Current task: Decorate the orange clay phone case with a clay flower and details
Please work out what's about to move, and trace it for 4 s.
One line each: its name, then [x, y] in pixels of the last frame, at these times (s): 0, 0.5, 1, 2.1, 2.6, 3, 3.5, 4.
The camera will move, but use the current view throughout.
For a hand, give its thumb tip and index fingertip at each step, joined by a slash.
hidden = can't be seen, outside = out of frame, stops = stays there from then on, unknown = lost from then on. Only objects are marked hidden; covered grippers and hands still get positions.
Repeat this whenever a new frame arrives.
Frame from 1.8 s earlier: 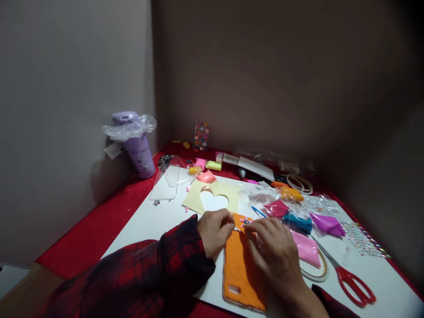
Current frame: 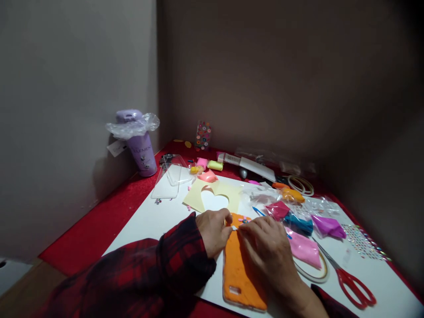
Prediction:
small white clay piece: hidden hidden hidden hidden [230, 209] [229, 213] [241, 224] [246, 235]
left hand: [229, 228]/[231, 225] [229, 229]/[231, 226] [231, 223]/[231, 223] [230, 224]/[231, 224] [231, 214]/[230, 207] [232, 202]/[231, 210] [247, 218]/[240, 221] [252, 224]/[242, 235]
right hand: [245, 233]/[244, 234] [245, 232]/[243, 233] [250, 235]/[246, 234] [246, 242]/[240, 237] [267, 238]/[260, 225] [278, 241]/[277, 227] [257, 240]/[253, 232] [254, 240]/[249, 236]

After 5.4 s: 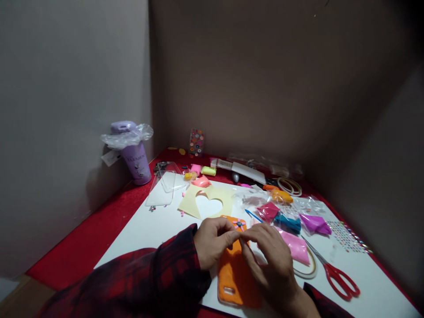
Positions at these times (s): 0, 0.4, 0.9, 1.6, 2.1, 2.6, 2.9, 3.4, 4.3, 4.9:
small white clay piece: [240, 235] [239, 228] [241, 234] [240, 235] [239, 236] [239, 237] [240, 234] [240, 232] [239, 230] [237, 227]
left hand: [243, 231]/[236, 240] [237, 228]/[233, 225] [244, 232]/[235, 235] [243, 231]/[236, 236] [244, 233]/[235, 237] [243, 229]/[236, 236] [242, 228]/[236, 237] [240, 225]/[234, 233] [239, 224]/[232, 231] [238, 221]/[238, 230]
right hand: [246, 243]/[241, 240] [249, 235]/[247, 234] [246, 243]/[245, 243] [246, 243]/[244, 243] [244, 243]/[241, 242] [243, 242]/[240, 239] [245, 241]/[242, 241] [247, 240]/[244, 236] [246, 239]/[242, 234] [247, 236]/[246, 249]

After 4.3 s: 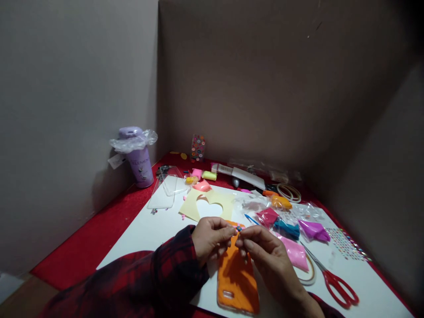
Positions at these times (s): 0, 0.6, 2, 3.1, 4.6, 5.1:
left hand: [238, 226]/[232, 234] [237, 224]/[237, 233] [241, 232]/[236, 234] [240, 232]/[233, 234] [233, 225]/[230, 225] [245, 237]/[238, 236]
right hand: [244, 242]/[241, 237] [246, 239]/[245, 252] [242, 241]/[238, 241] [240, 242]/[237, 242] [241, 239]/[239, 242] [242, 241]/[244, 244]

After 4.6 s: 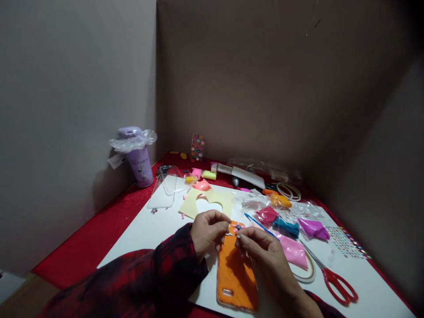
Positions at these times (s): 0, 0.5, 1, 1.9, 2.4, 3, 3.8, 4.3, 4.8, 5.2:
left hand: [233, 224]/[229, 224] [244, 236]/[238, 235] [243, 232]/[236, 237] [242, 235]/[236, 239] [245, 236]/[235, 239] [240, 227]/[235, 237] [238, 222]/[233, 238] [238, 222]/[234, 241] [240, 228]/[233, 236] [239, 224]/[232, 236]
right hand: [241, 237]/[238, 240] [242, 239]/[244, 242] [241, 240]/[244, 243] [240, 243]/[243, 245] [239, 241]/[241, 245] [240, 240]/[239, 243] [242, 242]/[239, 238] [241, 243]/[238, 246] [241, 245]/[236, 240] [246, 249]/[238, 238]

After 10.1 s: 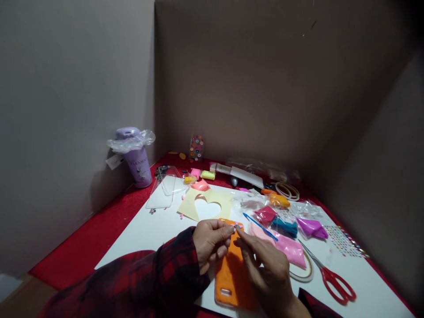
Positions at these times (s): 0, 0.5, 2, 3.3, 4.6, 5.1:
orange clay phone case: [234, 268] [234, 268] [234, 268] [234, 268] [234, 278] [234, 277]
left hand: [236, 224]/[230, 235] [238, 228]/[232, 240] [236, 225]/[232, 240] [227, 227]/[220, 221] [232, 263]/[228, 238] [232, 262]/[227, 241]
right hand: [245, 248]/[237, 235] [242, 245]/[238, 234] [241, 243]/[236, 238] [240, 229]/[238, 229] [240, 239]/[236, 239] [239, 238]/[235, 239]

